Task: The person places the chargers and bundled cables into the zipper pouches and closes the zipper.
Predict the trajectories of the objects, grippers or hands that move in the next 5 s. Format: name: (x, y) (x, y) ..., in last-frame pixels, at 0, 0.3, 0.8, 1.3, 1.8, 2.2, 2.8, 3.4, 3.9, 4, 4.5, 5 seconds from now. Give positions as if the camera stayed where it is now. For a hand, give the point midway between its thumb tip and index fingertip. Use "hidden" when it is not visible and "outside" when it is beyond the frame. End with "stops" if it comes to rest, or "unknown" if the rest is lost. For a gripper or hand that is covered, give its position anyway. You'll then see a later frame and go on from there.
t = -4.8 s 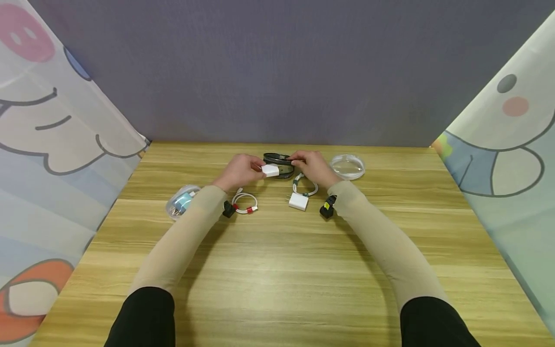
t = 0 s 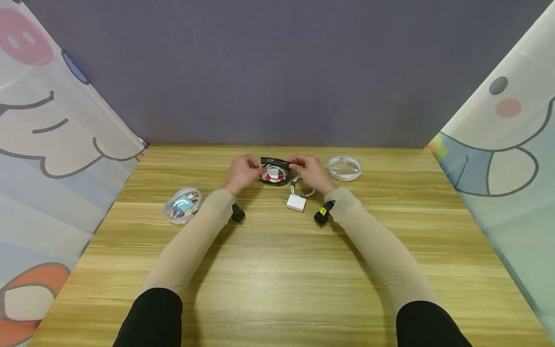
black-rimmed clear zipper pouch: (275, 172) (274, 172) (274, 171) (273, 174) (273, 175) (274, 176) (268, 182) (261, 195) (262, 211) (264, 214) (279, 230) (286, 233)
white charger: (273, 173) (273, 173) (273, 173) (272, 175) (272, 174) (273, 176) (268, 182) (260, 195) (262, 211) (264, 214) (279, 230) (286, 233)
coiled white cable with red ties: (274, 174) (274, 176) (274, 175) (273, 177) (272, 177) (274, 177) (269, 184) (262, 197) (263, 213) (265, 216) (281, 232) (288, 235)
left hand: (260, 170) (261, 170) (260, 171) (259, 171) (262, 174) (271, 173) (264, 185) (255, 205) (253, 223) (254, 226) (269, 245) (276, 249)
right hand: (287, 163) (286, 165) (286, 167) (283, 175) (282, 174) (291, 170) (310, 179) (315, 193) (306, 218) (304, 220) (302, 220) (299, 224)

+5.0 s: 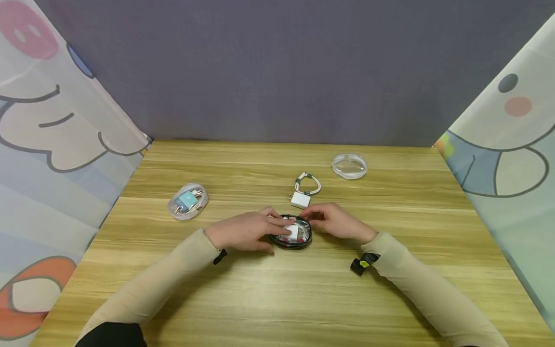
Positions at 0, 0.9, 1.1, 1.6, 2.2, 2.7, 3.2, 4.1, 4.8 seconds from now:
right hand: (304, 222) (308, 228) (308, 230) (309, 230) (310, 231) (312, 232) (311, 231) (310, 222) (315, 225)

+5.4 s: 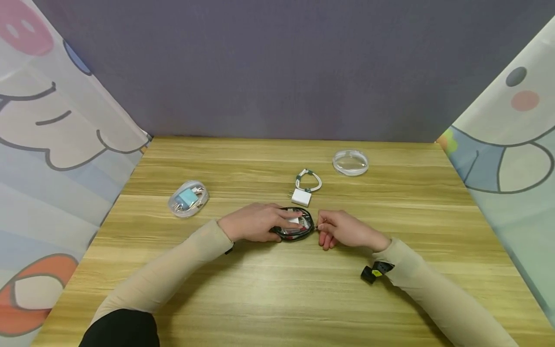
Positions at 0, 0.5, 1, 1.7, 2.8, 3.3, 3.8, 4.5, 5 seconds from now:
right hand: (320, 233) (317, 238) (315, 241) (314, 215) (316, 233) (317, 227) (314, 217) (321, 233) (322, 220)

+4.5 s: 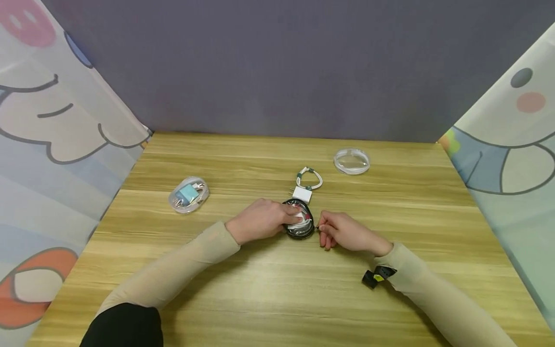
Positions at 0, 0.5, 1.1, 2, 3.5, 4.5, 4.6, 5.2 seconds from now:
black-rimmed clear zipper pouch: (297, 219) (302, 221) (302, 223) (302, 223) (302, 224) (256, 194) (252, 193) (235, 187)
white charger: (297, 218) (301, 220) (302, 223) (302, 222) (303, 223) (256, 194) (253, 193) (236, 186)
coiled white cable with red ties: (298, 219) (302, 221) (303, 224) (303, 222) (303, 223) (256, 194) (253, 193) (236, 186)
left hand: (293, 228) (295, 227) (293, 228) (296, 232) (296, 237) (252, 209) (250, 207) (235, 198)
right hand: (321, 232) (322, 219) (325, 220) (325, 219) (325, 228) (332, 220) (333, 219) (345, 200)

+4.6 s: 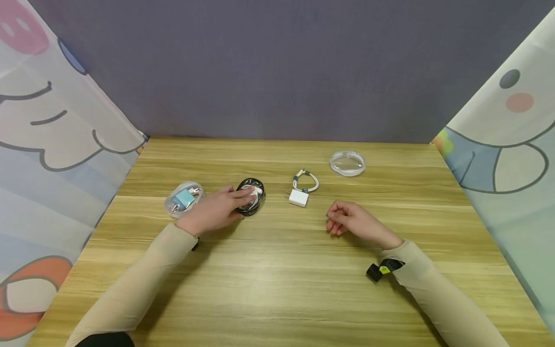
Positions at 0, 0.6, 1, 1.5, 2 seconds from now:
black-rimmed clear zipper pouch: (249, 197) (232, 190) (232, 192) (228, 188) (228, 188)
white charger: (250, 197) (233, 189) hidden hidden hidden
coiled white cable with red ties: (250, 197) (233, 189) (231, 188) stops
left hand: (247, 210) (232, 202) (244, 190) (274, 185) (289, 180)
right hand: (329, 220) (342, 202) (344, 190) (353, 169) (349, 165)

